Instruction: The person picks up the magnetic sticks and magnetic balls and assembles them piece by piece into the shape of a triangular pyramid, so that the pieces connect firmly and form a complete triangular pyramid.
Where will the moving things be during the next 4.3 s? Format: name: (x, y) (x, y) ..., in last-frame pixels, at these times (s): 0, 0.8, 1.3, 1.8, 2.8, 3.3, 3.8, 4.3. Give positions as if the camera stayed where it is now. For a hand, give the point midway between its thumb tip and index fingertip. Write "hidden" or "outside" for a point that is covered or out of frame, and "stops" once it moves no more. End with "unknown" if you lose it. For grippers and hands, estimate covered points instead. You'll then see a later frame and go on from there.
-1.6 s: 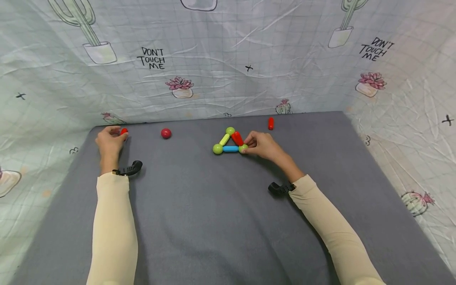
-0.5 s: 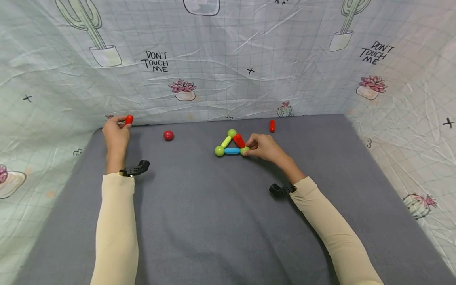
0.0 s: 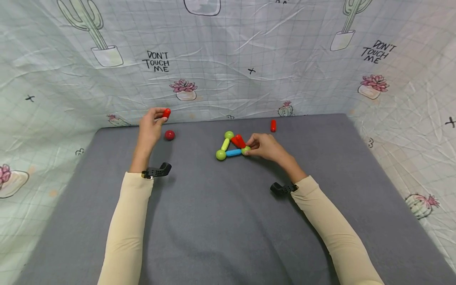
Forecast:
red magnetic stick: (166, 114) (226, 132) (228, 137) (228, 138) (228, 137) (230, 139) (227, 135) (227, 141)
left hand: (164, 113) (225, 133) (229, 137) (227, 138) (228, 138) (229, 139) (228, 137) (227, 141)

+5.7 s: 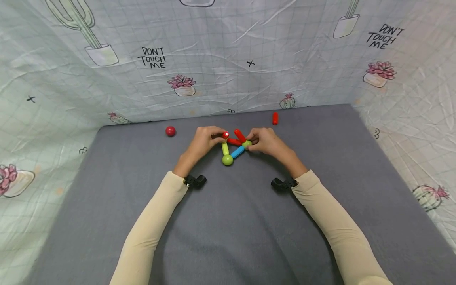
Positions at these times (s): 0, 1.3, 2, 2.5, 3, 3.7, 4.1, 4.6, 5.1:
red magnetic stick: (225, 135) (236, 125) (229, 125) (228, 134) stops
left hand: (226, 137) (235, 125) (229, 127) (227, 136) (222, 139) stops
right hand: (246, 145) (246, 145) (246, 145) (246, 146) (246, 146) (246, 146) (246, 147) (245, 144) (272, 115)

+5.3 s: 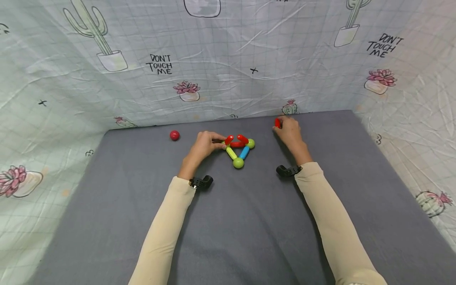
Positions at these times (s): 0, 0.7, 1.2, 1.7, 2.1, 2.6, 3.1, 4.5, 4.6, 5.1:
red magnetic stick: (277, 123) (274, 123) (265, 124) (259, 135) (244, 148) (235, 151) stops
right hand: (275, 122) (273, 119) (263, 122) (257, 133) (242, 146) (233, 151) (244, 138) (245, 146) stops

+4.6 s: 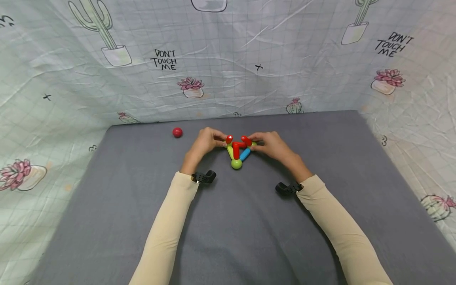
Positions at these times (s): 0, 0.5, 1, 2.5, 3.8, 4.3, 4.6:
red magnetic ball: (177, 132) (177, 132) (177, 132) (177, 132) (179, 133) (182, 129) (187, 127)
left hand: (226, 142) (228, 142) (228, 143) (182, 123) (178, 132) (182, 129) (187, 126)

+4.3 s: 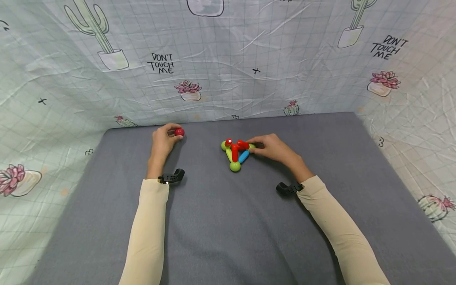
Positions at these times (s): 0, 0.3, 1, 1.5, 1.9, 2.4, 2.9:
red magnetic ball: (180, 132) (185, 130) (211, 129) (226, 134) (232, 140) (238, 141) (235, 143)
left hand: (179, 132) (185, 129) (211, 128) (226, 133) (233, 139) (238, 140) (236, 141)

